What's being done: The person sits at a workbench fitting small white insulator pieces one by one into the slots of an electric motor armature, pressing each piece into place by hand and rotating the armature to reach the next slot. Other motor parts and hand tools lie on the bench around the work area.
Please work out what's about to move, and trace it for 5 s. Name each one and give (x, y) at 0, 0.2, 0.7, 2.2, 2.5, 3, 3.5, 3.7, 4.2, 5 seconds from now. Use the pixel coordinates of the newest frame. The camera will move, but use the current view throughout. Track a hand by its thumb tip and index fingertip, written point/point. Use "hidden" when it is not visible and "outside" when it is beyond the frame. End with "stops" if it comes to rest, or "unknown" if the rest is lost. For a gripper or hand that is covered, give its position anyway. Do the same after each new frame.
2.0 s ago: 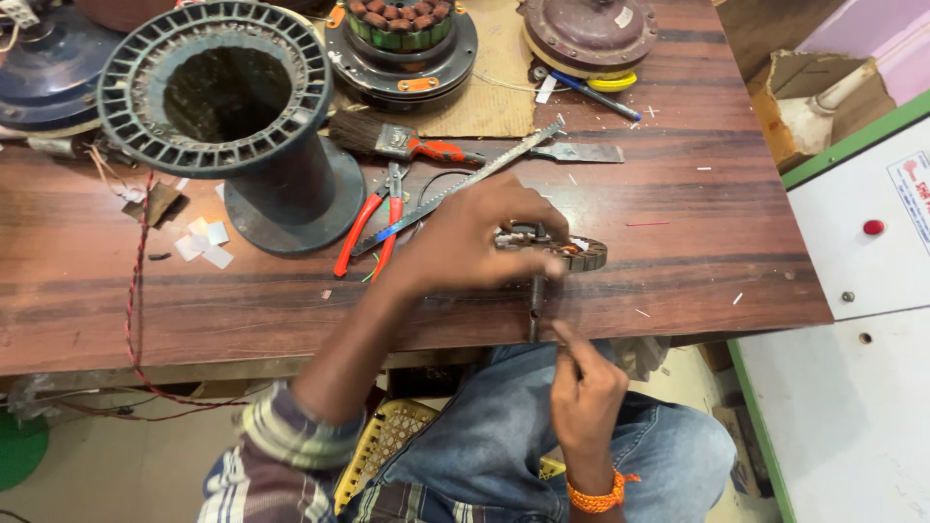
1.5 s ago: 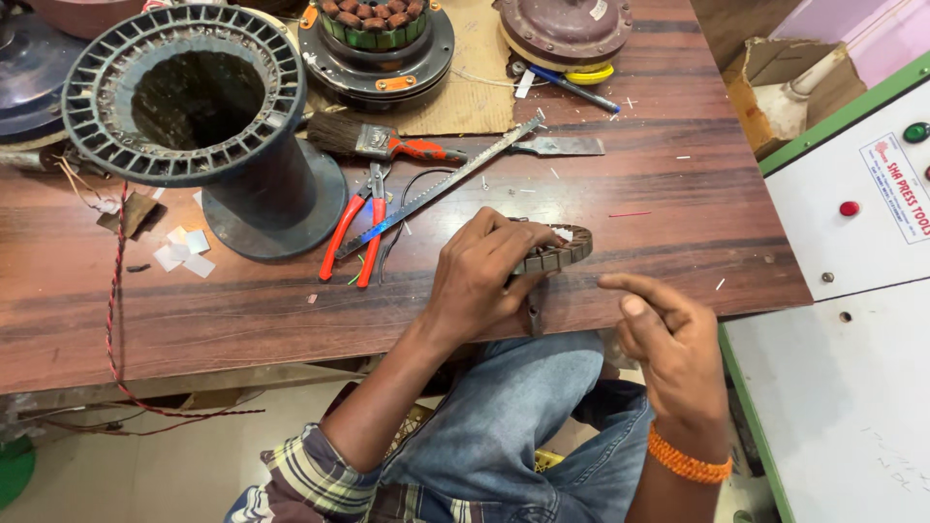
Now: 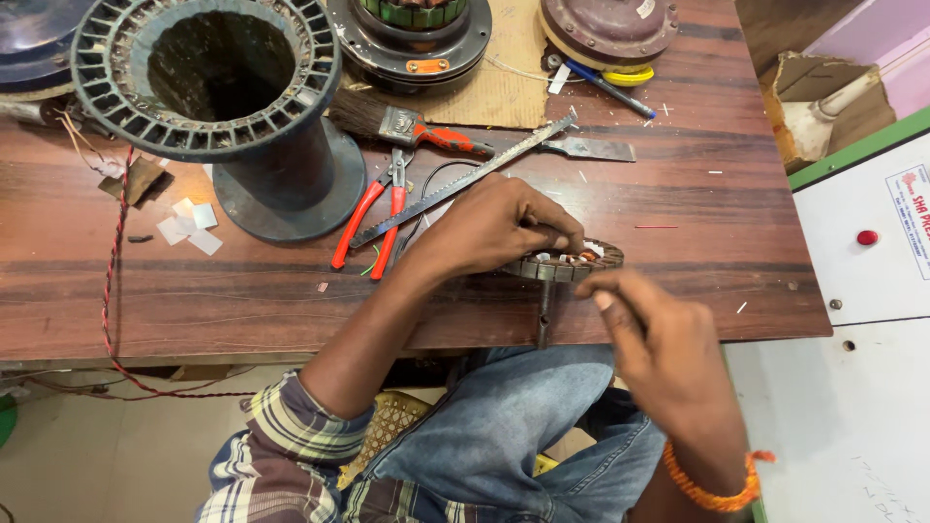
slotted motor armature with shaft and white insulators: (561, 260) (560, 260) (572, 261) (560, 258) (554, 260) (555, 257) (552, 247) (552, 248) (548, 253) (536, 252)
left hand: (556, 247)/(574, 237) (559, 246)/(578, 235) (578, 295)/(597, 244) (573, 249)/(587, 239) (556, 250)/(575, 236) (553, 247)/(576, 233) (546, 235)/(564, 221) (555, 246)/(562, 228) (544, 286)/(559, 245) (525, 275)/(537, 243)
right hand: (605, 301)/(591, 289) (588, 320)/(567, 299) (616, 324)/(601, 320) (607, 226)/(589, 231) (578, 303)/(571, 293) (565, 299)/(560, 292) (517, 267)/(508, 261) (518, 263)/(504, 263) (523, 277)/(499, 272) (502, 277)/(487, 271)

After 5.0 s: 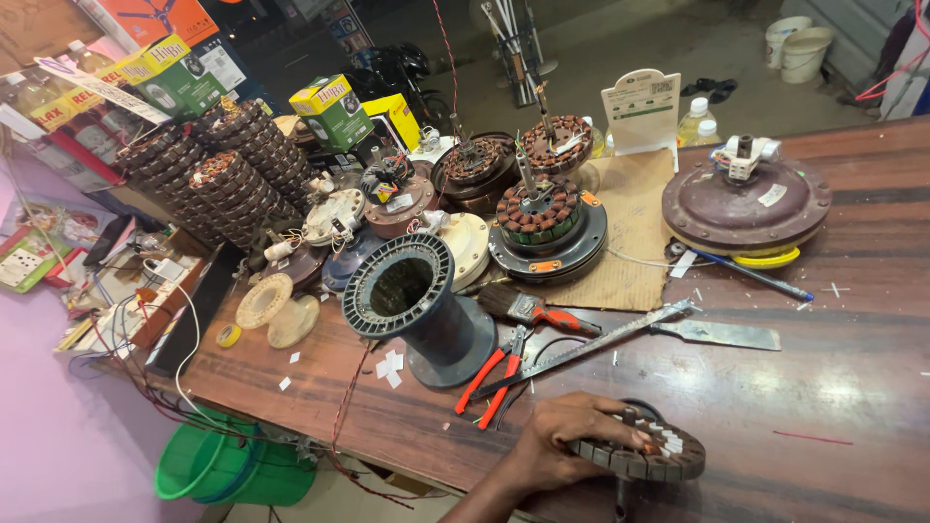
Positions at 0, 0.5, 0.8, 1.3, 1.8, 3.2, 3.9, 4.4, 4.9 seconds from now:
slotted motor armature with shaft and white insulators: (636, 447) (658, 473) (656, 475) (653, 470) (651, 471) (633, 468) (652, 480) (666, 484) (655, 477)
left hand: (626, 471)/(634, 438) (635, 497)/(652, 464) (635, 496)/(650, 456) (644, 488)/(655, 457) (646, 503)/(650, 459) (631, 461)/(642, 438) (653, 513)/(646, 466) (670, 478)/(688, 442) (649, 477)/(668, 464)
right hand: (664, 473)/(651, 461) outside outside outside (704, 472)/(690, 433) outside outside/(724, 511) (706, 495)/(669, 438) outside/(657, 517)

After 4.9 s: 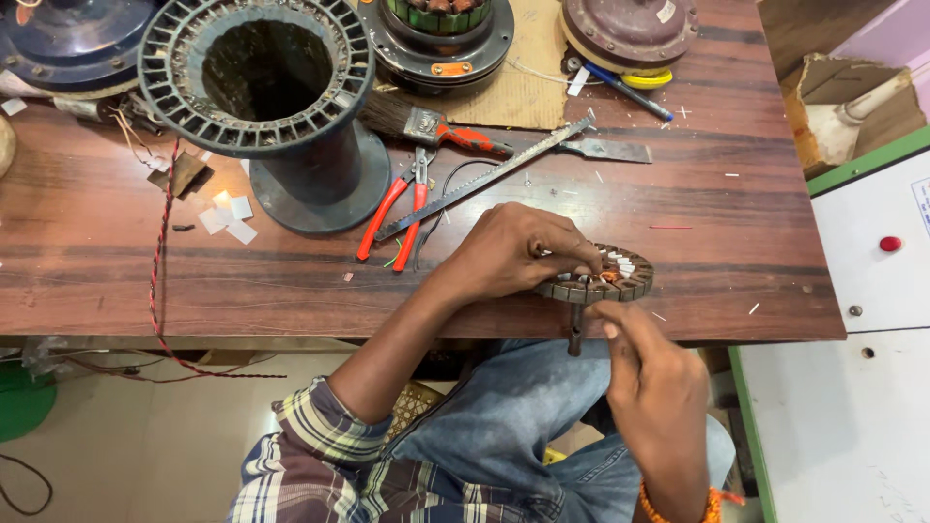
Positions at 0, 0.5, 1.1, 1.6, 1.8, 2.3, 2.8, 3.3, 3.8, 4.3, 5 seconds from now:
slotted motor armature with shaft and white insulators: (587, 273) (586, 275) (584, 273) (580, 270) (580, 268) (583, 273) (575, 274) (580, 274) (582, 281) (579, 279) (579, 251)
left hand: (579, 274)/(601, 260) (566, 271)/(596, 260) (571, 291)/(603, 263) (568, 288)/(592, 258) (570, 292)/(593, 263) (602, 288)/(595, 252) (583, 259)/(601, 252) (555, 262)/(588, 255) (568, 316)/(586, 280) (556, 304)/(587, 263) (571, 270)/(598, 234)
right hand: (611, 319)/(600, 301) (595, 334)/(583, 310) (582, 328)/(570, 301) (630, 342)/(619, 321) (638, 322)/(617, 291) (621, 246)/(596, 226) (620, 286)/(616, 273) (579, 327)/(577, 317) (561, 307)/(569, 293) (569, 309)/(559, 303) (611, 349)/(602, 337)

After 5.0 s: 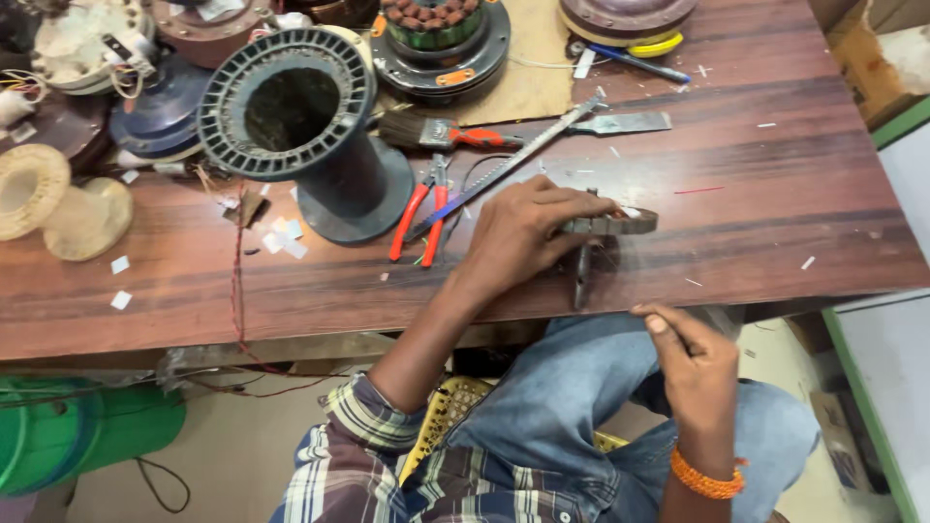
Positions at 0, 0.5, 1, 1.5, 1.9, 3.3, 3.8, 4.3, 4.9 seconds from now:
left hand: (592, 243)/(611, 203) (594, 239)/(602, 199) (607, 246)/(600, 195) (604, 190)/(617, 178) (587, 207)/(601, 193) (585, 203)/(608, 192) (599, 244)/(620, 184) (581, 233)/(609, 198) (597, 238)/(611, 202)
right hand: (651, 319)/(642, 309) (677, 226)/(646, 207) (631, 162)/(603, 152) (637, 154)/(627, 151) (611, 253)/(621, 250) (600, 281)/(598, 271) (615, 293)/(616, 284) (675, 295)/(664, 276) (666, 248)/(636, 225)

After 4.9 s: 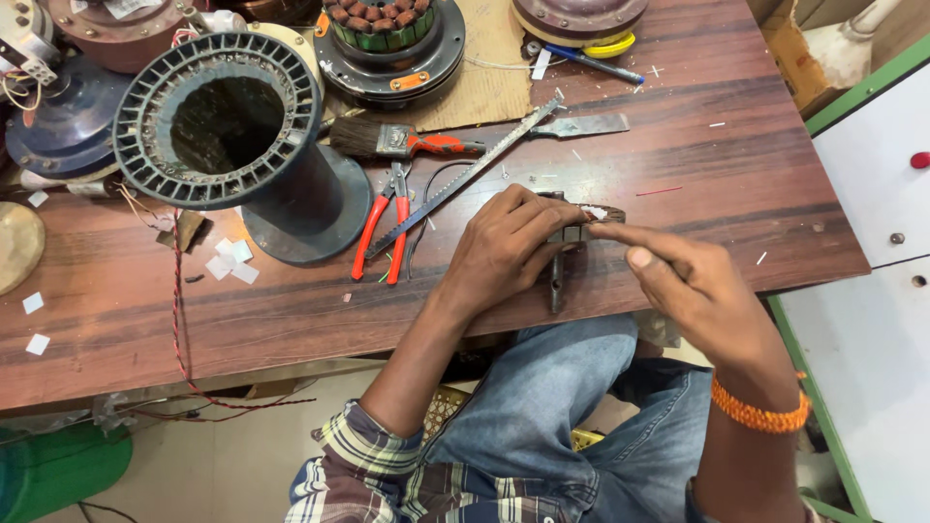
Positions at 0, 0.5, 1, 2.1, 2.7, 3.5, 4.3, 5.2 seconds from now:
left hand: (563, 248)/(576, 213) (561, 250)/(579, 210) (584, 203)/(593, 195) (558, 210)/(576, 199) (576, 244)/(596, 195) (567, 246)/(577, 211) (568, 247)/(580, 211) (561, 210)/(584, 198)
right hand: (632, 258)/(600, 234) (653, 238)/(622, 208) (607, 203)/(575, 178) (567, 281)/(558, 270) (592, 297)/(588, 284) (625, 237)/(595, 216) (642, 200)/(613, 174) (614, 245)/(598, 226)

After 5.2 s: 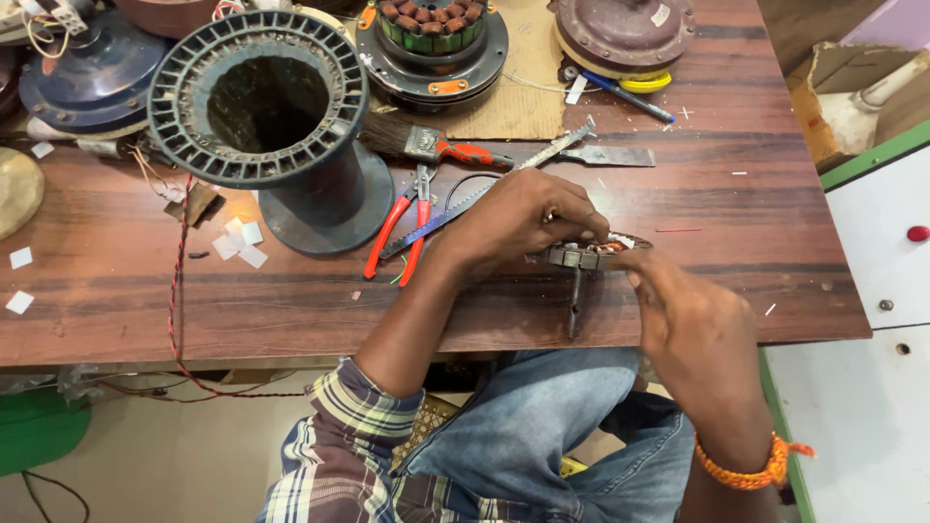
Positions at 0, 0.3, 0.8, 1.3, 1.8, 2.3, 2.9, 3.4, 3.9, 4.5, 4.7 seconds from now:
left hand: (584, 239)/(609, 230) (585, 240)/(608, 230) (594, 276)/(606, 237) (590, 270)/(602, 238) (591, 271)/(604, 242) (592, 273)/(606, 238) (598, 230)/(617, 222) (583, 241)/(610, 230) (580, 236)/(608, 229) (592, 288)/(616, 231) (586, 277)/(607, 239)
right hand: (636, 282)/(622, 261) (613, 304)/(599, 290) (647, 332)/(626, 320) (662, 285)/(631, 256) (665, 292)/(632, 261) (671, 242)/(637, 209) (648, 233)/(639, 238) (586, 306)/(585, 297) (592, 315)/(587, 306) (583, 364)/(579, 351) (631, 377)/(639, 352)

